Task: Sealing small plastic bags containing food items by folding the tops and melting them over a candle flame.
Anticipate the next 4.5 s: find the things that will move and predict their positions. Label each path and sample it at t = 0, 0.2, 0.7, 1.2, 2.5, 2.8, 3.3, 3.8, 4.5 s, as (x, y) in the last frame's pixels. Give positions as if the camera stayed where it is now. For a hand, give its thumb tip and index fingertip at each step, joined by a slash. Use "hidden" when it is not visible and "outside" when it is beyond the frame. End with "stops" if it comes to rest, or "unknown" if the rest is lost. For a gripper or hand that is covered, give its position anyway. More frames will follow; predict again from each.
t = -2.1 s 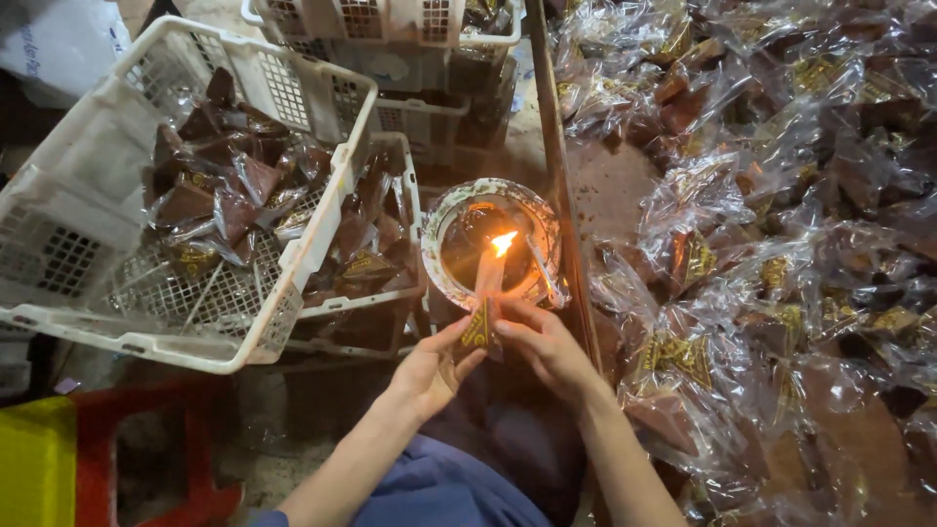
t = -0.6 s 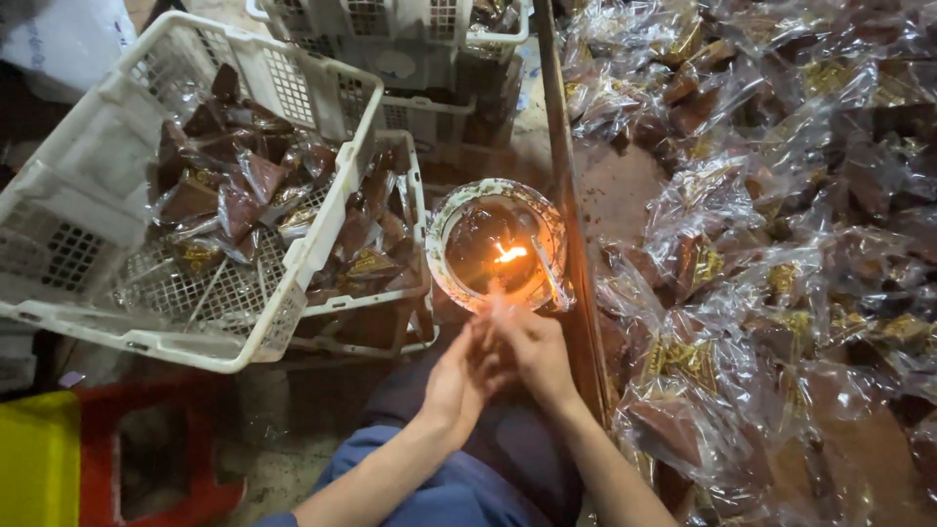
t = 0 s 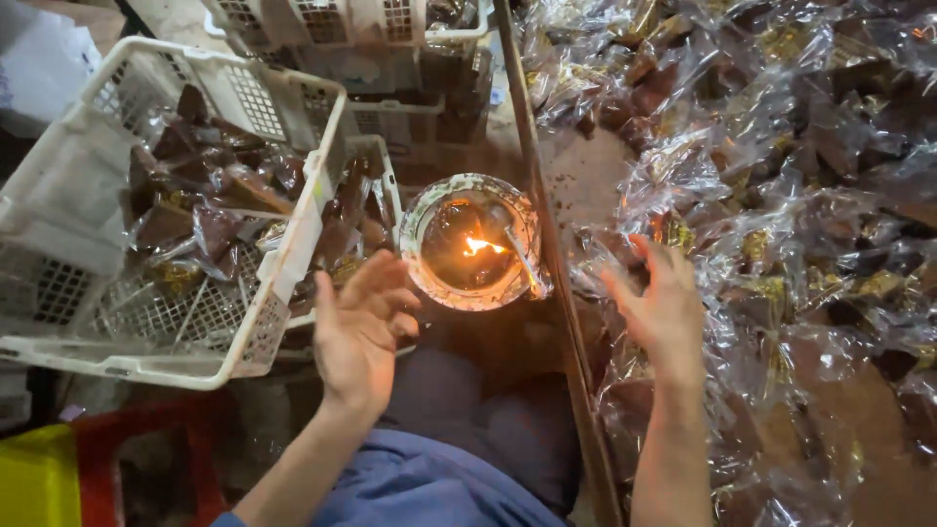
triangular brown food packet: (615, 271) (624, 272) (537, 356) (501, 405) (461, 328) (473, 339) (490, 315) (451, 353) (247, 198)
triangular brown food packet: hidden hidden (603, 272) (603, 272) (603, 272) (603, 272) (603, 272) (603, 272) (587, 292)
left hand: (326, 274)/(389, 258) (410, 301)/(456, 301) (512, 375)/(517, 373) (511, 398)/(530, 395) (458, 313)/(467, 321) (457, 320)/(475, 314) (469, 342)/(501, 367) (432, 323)/(449, 314) (486, 327)/(483, 290)
right hand: (605, 276)/(626, 251) (648, 273)/(645, 275) (559, 332)/(562, 353) (502, 317)/(510, 333) (489, 317)/(481, 297) (470, 320)/(466, 342) (486, 284)/(475, 299) (470, 307)/(469, 285) (607, 277)/(593, 280)

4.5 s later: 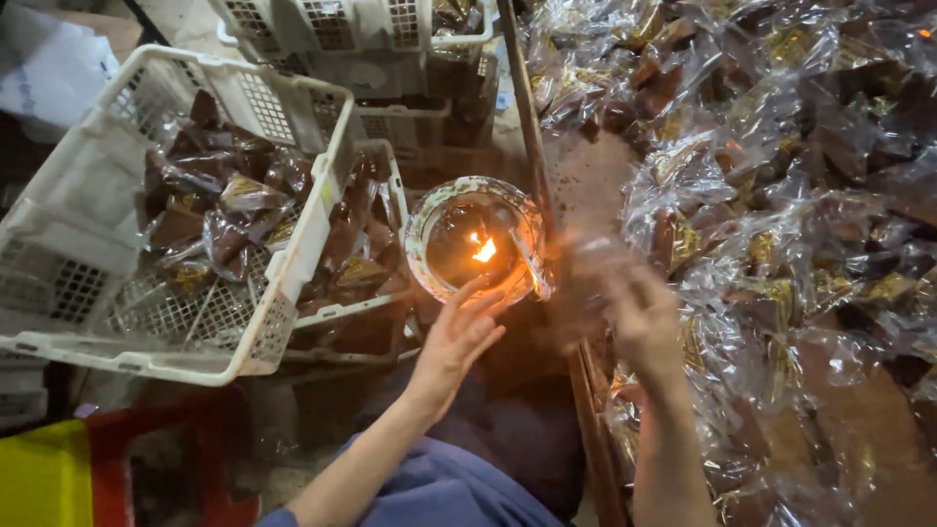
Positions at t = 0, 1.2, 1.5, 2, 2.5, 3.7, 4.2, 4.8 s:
triangular brown food packet: (589, 285) (485, 367) (504, 368) (482, 379) (473, 378) (496, 319) (456, 313) hidden
left hand: (489, 321)/(486, 285) (492, 361)/(465, 304) (477, 366)/(514, 367) (491, 362)/(495, 356) (489, 363)/(487, 353) (415, 294)/(448, 313) (443, 317)/(460, 303) (413, 293)/(458, 296)
right hand: (608, 271)/(595, 274) (500, 343)/(513, 344) (526, 337)/(532, 337) (493, 336)/(497, 327) (496, 348)/(478, 329) (480, 283)/(480, 294) (469, 320)/(469, 304) (632, 308)/(626, 300)

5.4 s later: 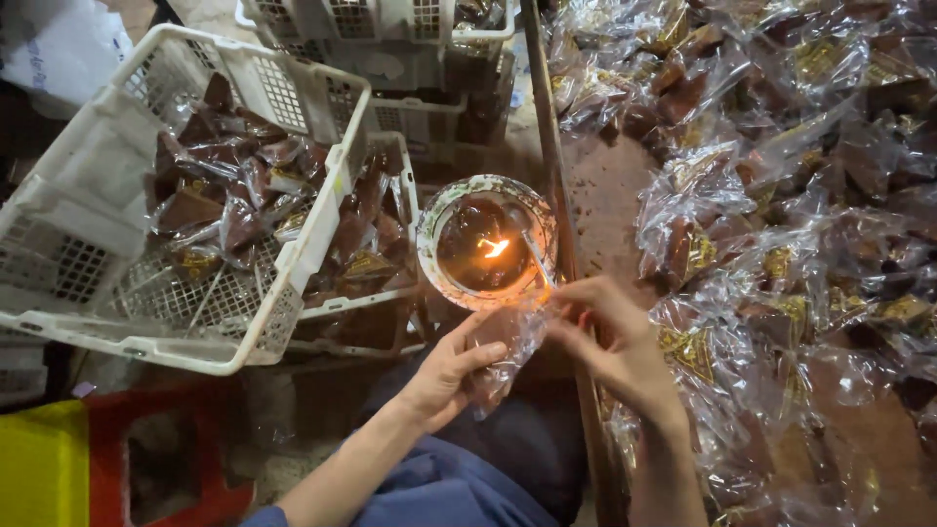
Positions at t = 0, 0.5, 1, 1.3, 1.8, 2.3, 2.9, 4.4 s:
triangular brown food packet: (502, 351) (543, 368) (532, 417) (512, 393) (495, 380) (473, 328) (471, 329) (197, 206)
triangular brown food packet: (685, 250) (685, 250) (685, 250) (685, 250) (685, 250) (685, 250) (685, 250) (517, 356)
left hand: (506, 347)/(510, 313) (528, 380)/(526, 340) (534, 410)/(541, 410) (513, 381)/(529, 385) (497, 366)/(498, 357) (461, 311)/(467, 317) (447, 312)/(453, 309) (505, 340)/(522, 343)
right hand: (550, 322)/(549, 300) (563, 304)/(552, 316) (520, 353)/(507, 364) (550, 330)/(530, 306) (531, 359)/(504, 338) (500, 303)/(489, 290) (481, 301)/(479, 306) (548, 320)/(550, 315)

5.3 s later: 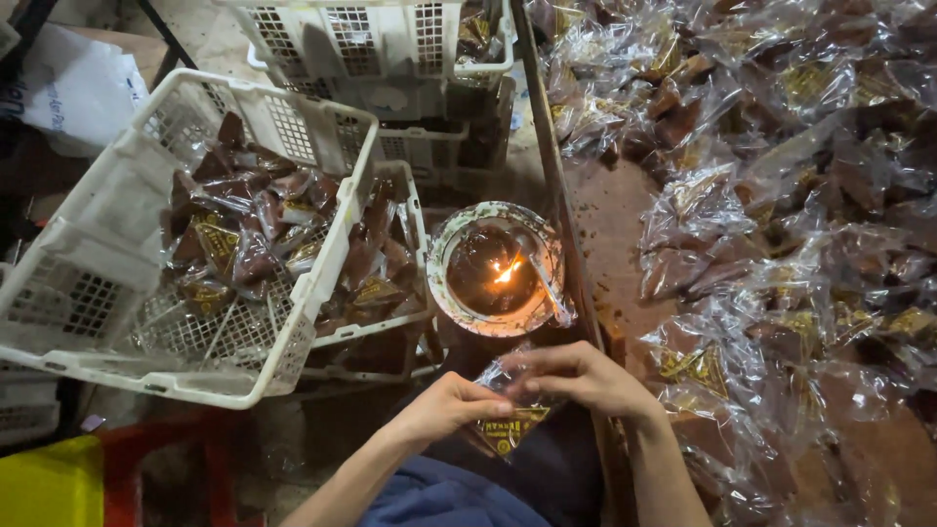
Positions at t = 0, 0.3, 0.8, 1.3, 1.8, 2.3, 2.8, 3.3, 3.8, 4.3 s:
triangular brown food packet: (505, 414) (501, 370) (506, 371) (507, 329) (473, 357) (253, 196) stops
triangular brown food packet: (672, 274) (672, 274) (672, 274) (672, 274) (672, 274) (654, 260) (506, 346) (522, 426) (506, 408) (491, 381)
left hand: (511, 407)/(521, 408) (492, 363)/(494, 347) (480, 347)/(504, 344) (480, 348)/(517, 375) (462, 330)/(483, 337) (459, 332)/(517, 346) (518, 361)/(502, 337) (535, 425)/(547, 423) (509, 385)/(523, 395) (500, 377)/(499, 362)
right hand: (529, 387)/(508, 381) (529, 344)/(546, 357) (495, 340)/(490, 367) (503, 299)/(498, 318) (527, 306)/(516, 284) (658, 256)/(660, 244) (535, 327)/(538, 322) (507, 338)/(506, 350) (527, 332)/(531, 339) (517, 361)/(513, 362)

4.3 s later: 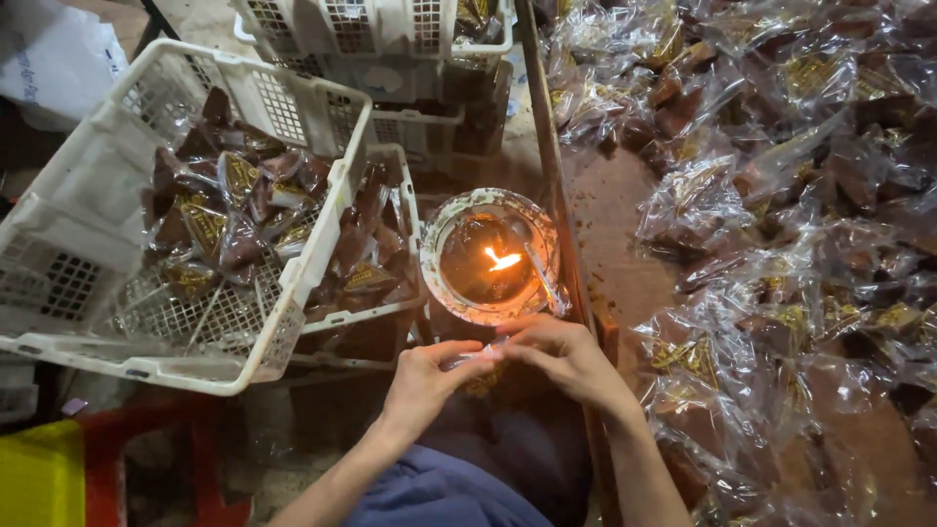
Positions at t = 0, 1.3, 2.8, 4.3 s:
triangular brown food packet: (483, 369) (472, 367) (185, 179) (185, 179)
triangular brown food packet: (685, 212) (685, 212) (521, 351) (491, 356)
left hand: (491, 365)/(491, 349) (467, 317)/(478, 337) (516, 364)/(526, 351) (472, 338)/(496, 342)
right hand: (509, 349)/(505, 350) (471, 327)/(475, 270) (546, 322)/(535, 324) (503, 323)/(487, 333)

